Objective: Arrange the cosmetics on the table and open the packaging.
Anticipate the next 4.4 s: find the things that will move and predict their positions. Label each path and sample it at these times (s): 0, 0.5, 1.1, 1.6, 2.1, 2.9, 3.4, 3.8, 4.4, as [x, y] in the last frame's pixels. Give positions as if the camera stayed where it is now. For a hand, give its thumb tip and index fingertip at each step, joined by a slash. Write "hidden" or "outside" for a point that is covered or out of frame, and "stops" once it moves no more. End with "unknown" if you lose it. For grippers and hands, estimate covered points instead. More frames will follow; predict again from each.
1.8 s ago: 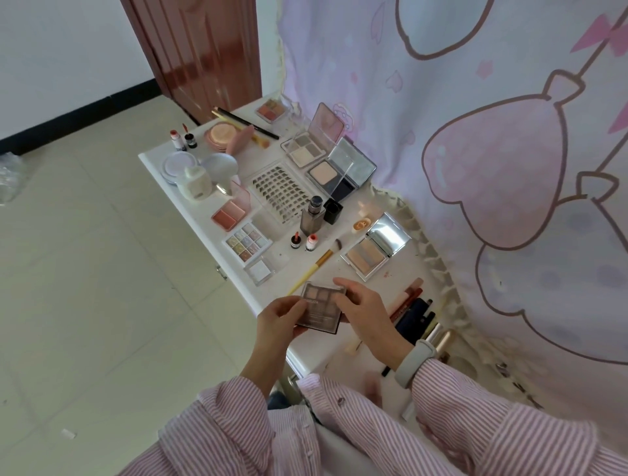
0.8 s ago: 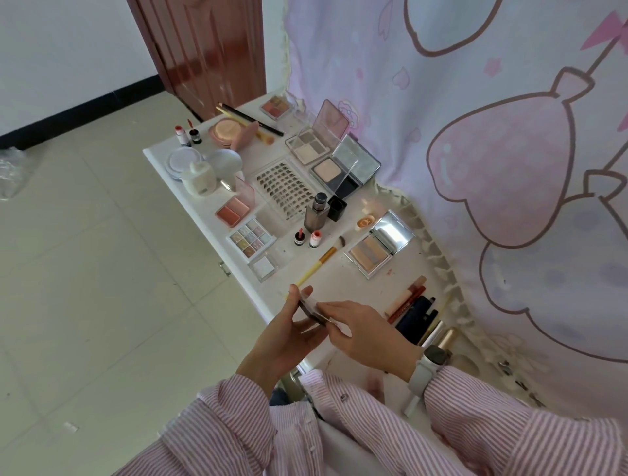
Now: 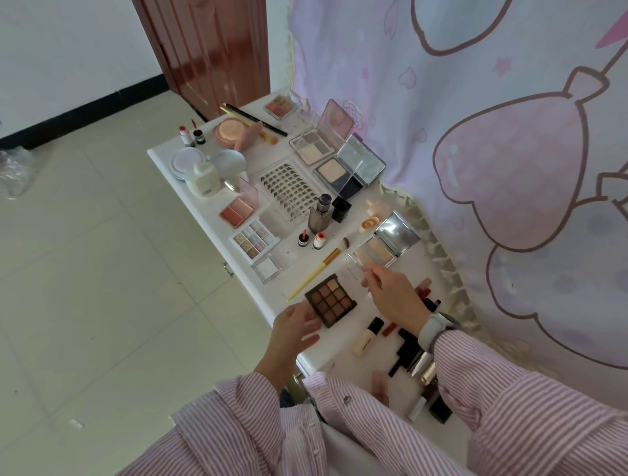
cream lip gloss tube: [363, 343] [363, 343] [336, 352] [361, 445] [325, 468] [340, 427] [307, 354] [298, 311] [303, 309]
black lip gloss cap with applicator: [376, 325] [376, 325] [355, 359] [385, 443] [352, 459] [353, 422] [382, 332] [347, 318] [322, 322]
left hand: [308, 301]/[315, 306] [323, 358]/[313, 323] [327, 350]/[325, 326] [342, 409]/[343, 452] [295, 429]/outside [341, 419]/[352, 432] [312, 349]/[311, 347] [305, 310]/[298, 300] [297, 331]/[285, 317]
right hand: [367, 271]/[358, 265] [383, 303]/[375, 289] [351, 346]/[341, 345] [391, 415]/[374, 403] [340, 427]/[323, 428] [342, 400]/[325, 384] [380, 329]/[373, 328] [345, 318]/[335, 313] [321, 325]/[322, 320]

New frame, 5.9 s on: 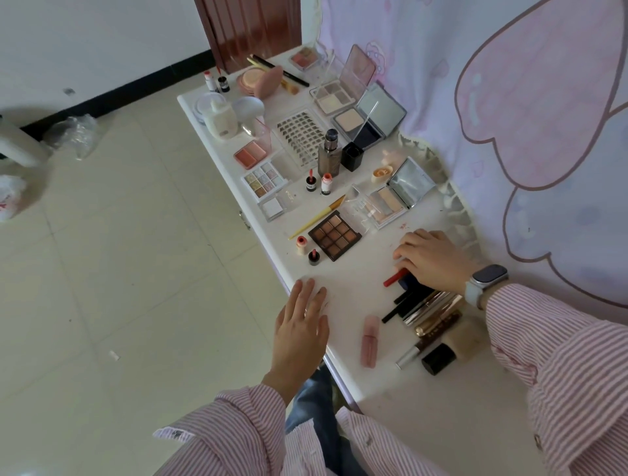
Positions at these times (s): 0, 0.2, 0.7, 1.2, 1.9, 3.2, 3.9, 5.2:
slim peach lip gloss tube: hidden hidden hidden [343, 305] [337, 297] [343, 292] [281, 272] [316, 272]
pink lip gloss cap with applicator: hidden hidden hidden [372, 300] [369, 282] [374, 272] [390, 254] [331, 267]
left hand: [323, 315]/[322, 291] [323, 317]/[320, 292] [327, 308]/[322, 292] [331, 299]/[327, 304] [315, 290]/[319, 323] [325, 297]/[336, 295] [294, 284]/[297, 283] [316, 298]/[298, 279]
right hand: [401, 256]/[389, 253] [405, 259]/[392, 258] [364, 260]/[363, 257] [365, 283]/[368, 303] [370, 262]/[368, 288] [377, 263]/[371, 252] [389, 260]/[375, 260] [341, 278]/[341, 261]

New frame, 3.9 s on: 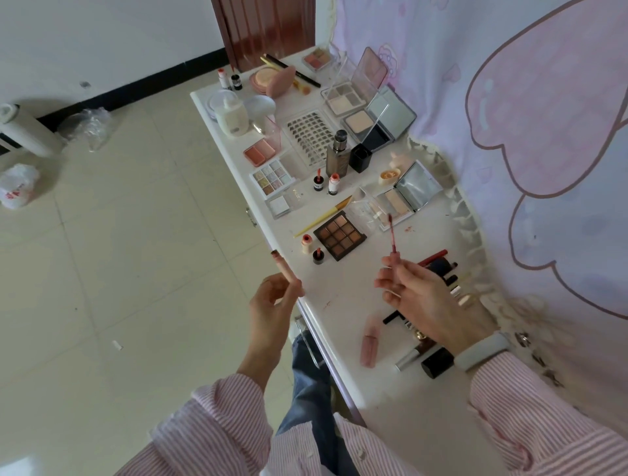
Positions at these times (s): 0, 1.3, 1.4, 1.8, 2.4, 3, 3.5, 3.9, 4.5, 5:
slim peach lip gloss tube: [286, 269] [320, 271] stops
pink lip gloss cap with applicator: [394, 255] [334, 266] stops
red eyeliner pen: [430, 259] [430, 259] [430, 259] [430, 259] [396, 268] [380, 308] [388, 306] [391, 295] [379, 249] [377, 240]
navy cosmetic bottle cap: [412, 283] [412, 283] [412, 283] [412, 283] [412, 283] hidden hidden hidden hidden [406, 270]
left hand: [297, 281]/[300, 280] [318, 297]/[301, 277] [321, 300]/[303, 279] [329, 302]/[303, 276] [319, 301]/[312, 290] [371, 305]/[368, 306] [376, 302]/[374, 307] [380, 314]/[369, 271] [356, 316]/[378, 283] [373, 316]/[382, 294]
right hand: [393, 262]/[378, 261] [344, 278]/[345, 261] [350, 284]/[351, 266] [392, 295]/[385, 278] [406, 251]/[407, 245] [393, 284]/[389, 296] [401, 284]/[395, 296] [415, 278]/[407, 284] [401, 233]/[395, 242] [429, 275]/[418, 254]

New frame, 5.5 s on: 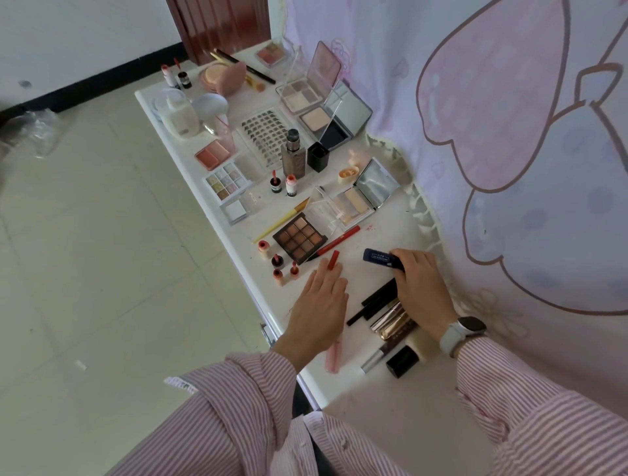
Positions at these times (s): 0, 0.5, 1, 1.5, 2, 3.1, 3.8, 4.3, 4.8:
navy and purple cosmetic bottle: [395, 262] [378, 306] [383, 276] [366, 259] [381, 259] [372, 300] [382, 267] [368, 239] [366, 237]
navy cosmetic bottle cap: [376, 257] [361, 317] [320, 308] [340, 289] [336, 287] [334, 276] [342, 278] [342, 253] [346, 251]
left hand: [347, 291]/[346, 268] [376, 323]/[364, 301] [330, 306]/[325, 288] [351, 291]/[351, 277] [346, 290]/[342, 270] [341, 285]/[337, 258] [352, 278]/[344, 263] [346, 251]/[334, 242] [352, 275]/[339, 253]
right hand: [393, 267]/[391, 250] [363, 291]/[366, 302] [388, 269]/[380, 272] [362, 263]/[358, 258] [368, 263]/[361, 244] [361, 276]/[359, 295] [389, 236]/[371, 261] [358, 247]/[359, 233] [381, 251]/[378, 232]

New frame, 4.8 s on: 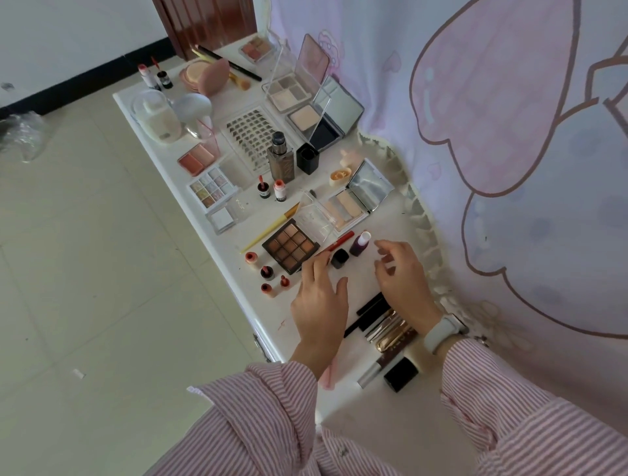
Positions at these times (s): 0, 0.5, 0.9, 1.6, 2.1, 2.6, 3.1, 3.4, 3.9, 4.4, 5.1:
thin black makeup brush: [367, 309] [367, 309] [357, 297] [343, 336] [339, 351] [294, 336] [326, 320] [333, 306] [326, 312] [306, 336] [306, 336]
black makeup brush cap: hidden hidden hidden [366, 311] [356, 327] [358, 293] [328, 278] stops
black makeup pencil: [365, 317] [365, 317] [365, 317] [365, 317] [365, 317] [365, 317] [365, 317] [365, 317] [365, 317] [343, 318] [338, 348]
left hand: [347, 285]/[332, 261] [318, 333]/[316, 321] [315, 336]/[313, 325] [336, 335]/[339, 319] [336, 334]/[343, 322] [290, 330]/[293, 323] [317, 319]/[320, 308] [323, 316]/[325, 298] [317, 332]/[320, 316] [326, 328]/[319, 299] [332, 344]/[332, 330]
right hand: [376, 258]/[373, 238] [358, 297]/[354, 294] [361, 299]/[355, 295] [365, 295]/[360, 295] [354, 313]/[345, 320] [374, 283]/[370, 283] [374, 273]/[366, 266] [370, 307]/[361, 296] [389, 329]/[372, 323] [348, 319]/[340, 320] [336, 336]/[334, 339]

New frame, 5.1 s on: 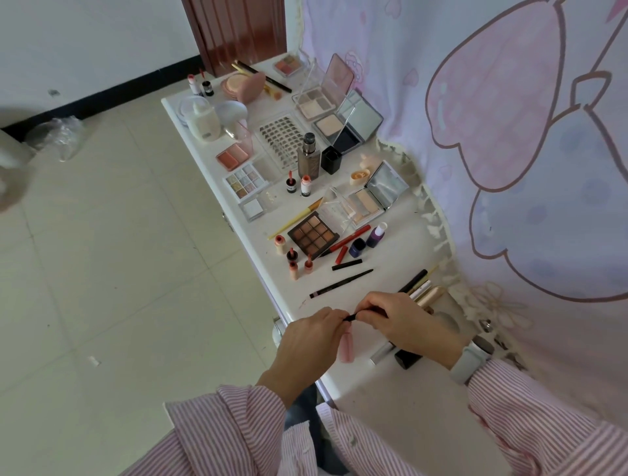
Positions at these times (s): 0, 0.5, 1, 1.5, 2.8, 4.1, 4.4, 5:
black makeup pencil: [357, 315] [352, 298] [354, 276] stops
black makeup pencil cap: hidden hidden hidden [364, 293] [347, 286] stops
slim black makeup brush: [413, 282] [413, 282] [413, 282] [413, 282] [392, 279] [355, 313] [341, 318] [314, 311]
slim black brush cap: hidden hidden hidden hidden [419, 250] [364, 309] [361, 308] [350, 287]
left hand: [351, 314]/[350, 308] [331, 324]/[329, 293] [316, 325]/[340, 292] [353, 296]/[367, 281] [369, 296]/[362, 281] [349, 311]/[348, 307] [346, 319]/[336, 305] [308, 313]/[312, 302]
right hand: [354, 310]/[352, 314] [371, 284]/[367, 286] [389, 271]/[386, 260] [412, 281]/[400, 269] [409, 255]/[411, 233] [362, 301]/[362, 305] [367, 300]/[363, 300] [355, 284]/[356, 280]

